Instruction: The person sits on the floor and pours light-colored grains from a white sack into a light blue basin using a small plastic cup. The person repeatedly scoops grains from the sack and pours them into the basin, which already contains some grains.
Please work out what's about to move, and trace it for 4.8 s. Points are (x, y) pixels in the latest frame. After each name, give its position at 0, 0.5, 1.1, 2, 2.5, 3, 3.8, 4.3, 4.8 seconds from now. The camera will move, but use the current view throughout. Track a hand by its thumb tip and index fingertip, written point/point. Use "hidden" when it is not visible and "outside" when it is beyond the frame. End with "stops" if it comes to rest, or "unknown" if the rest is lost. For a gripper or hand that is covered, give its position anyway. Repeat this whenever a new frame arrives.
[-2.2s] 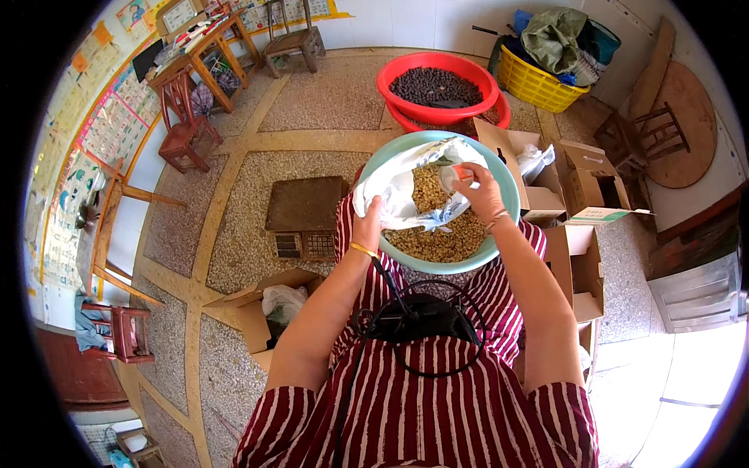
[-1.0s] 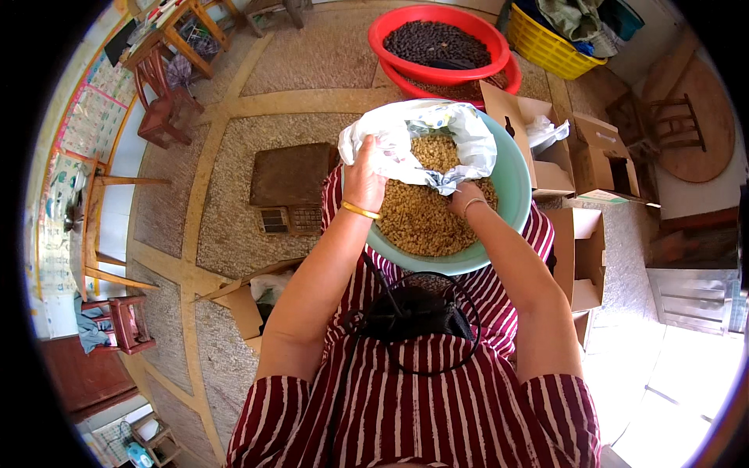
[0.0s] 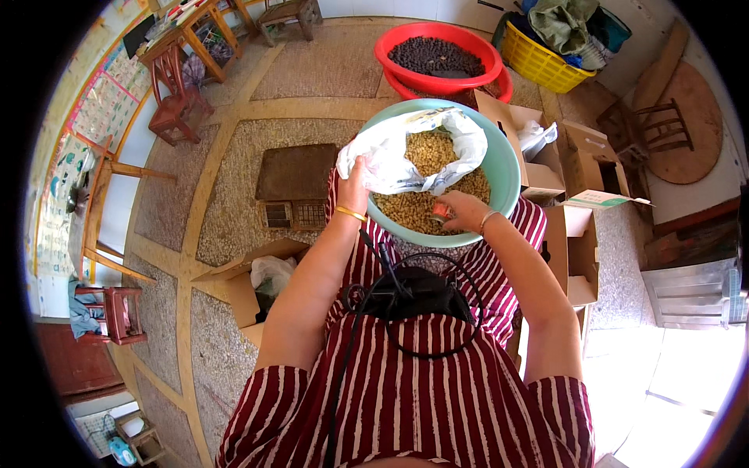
white plastic sack: (413, 150) (421, 131) (413, 134) (417, 148) (415, 150) stops
small clear plastic cup with orange label: (441, 211) (449, 204) (458, 195) (462, 188) (460, 191) (460, 205) (461, 196) (464, 194) (470, 158)
left hand: (357, 156)/(365, 148) (380, 122)/(393, 116) (368, 131)/(374, 123) (360, 159)/(370, 151) (357, 160)/(367, 153) (363, 162)/(365, 153) (366, 162)/(365, 157) (368, 162)/(368, 153) (369, 162)/(371, 157)
right hand: (446, 225)/(438, 202) (386, 184)/(385, 168) (391, 202)/(391, 191) (469, 190)/(463, 181) (462, 204)/(461, 190) (465, 214)/(460, 194) (465, 206)/(465, 189) (467, 191)/(471, 181) (474, 154)/(479, 148)

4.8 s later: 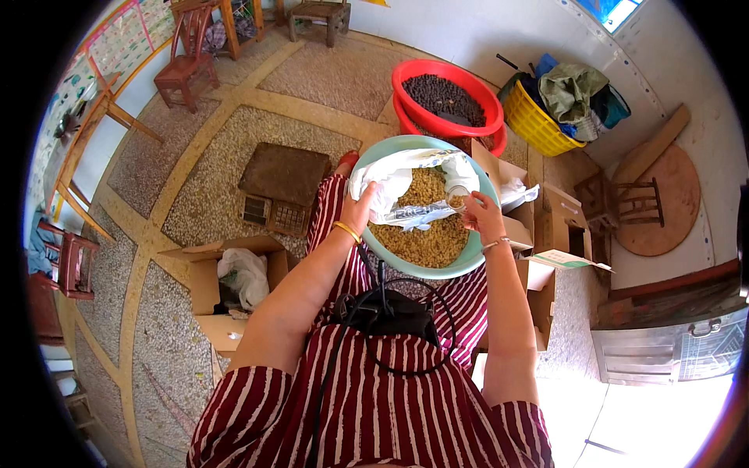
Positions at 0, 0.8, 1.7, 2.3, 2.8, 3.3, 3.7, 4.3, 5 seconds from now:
small clear plastic cup with orange label: (460, 200) (461, 185) (436, 228) (448, 184) (451, 173) (444, 222) (437, 231) (434, 227) (437, 184)
right hand: (466, 198)/(470, 193) (452, 198)/(472, 176) (439, 232)/(446, 220) (448, 193)/(465, 177) (448, 190)/(465, 164) (444, 231)/(458, 213) (440, 239)/(444, 230) (443, 228)/(446, 220) (436, 197)/(450, 174)

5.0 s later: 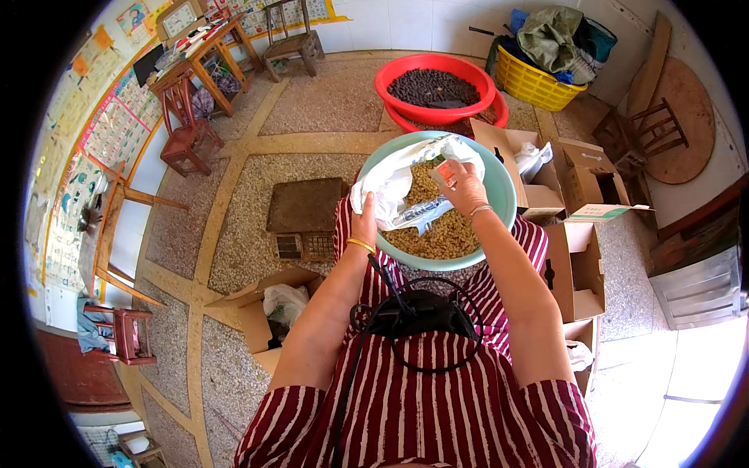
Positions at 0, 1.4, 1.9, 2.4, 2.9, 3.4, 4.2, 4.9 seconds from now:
small clear plastic cup with orange label: (444, 174) (460, 223) (454, 220) (443, 170) (446, 159) (459, 215) (451, 220) (442, 169)
right hand: (445, 187)/(452, 161) (458, 231)/(464, 219) (462, 214)/(460, 211) (445, 179)/(450, 158) (448, 177)/(453, 150) (457, 223)/(463, 206) (459, 216)/(459, 211) (441, 183)/(446, 159)

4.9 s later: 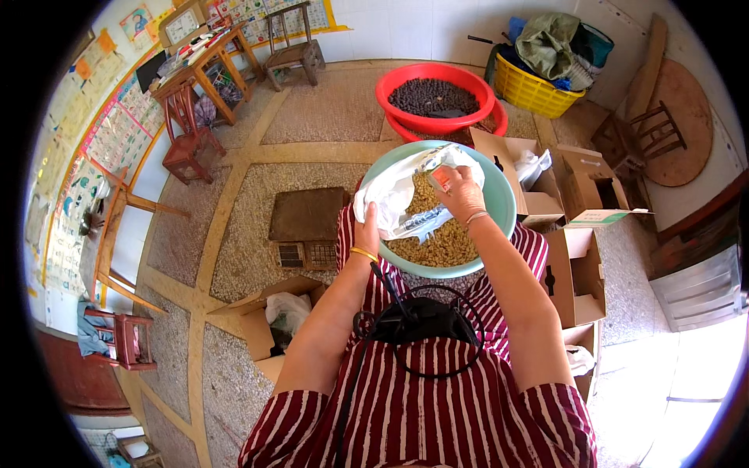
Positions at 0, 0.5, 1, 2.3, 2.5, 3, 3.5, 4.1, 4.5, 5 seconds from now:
small clear plastic cup with orange label: (441, 179) (451, 172) (454, 226) (445, 182) (439, 177) (463, 187) (456, 222) (456, 234) (455, 219) (441, 171)
right hand: (440, 192)/(445, 168) (451, 189)/(459, 163) (455, 235)/(459, 219) (444, 193)/(448, 170) (441, 191)/(441, 167) (456, 201)/(463, 175) (456, 235)/(458, 214) (451, 241)/(453, 227) (462, 214)/(461, 211) (447, 186)/(445, 162)

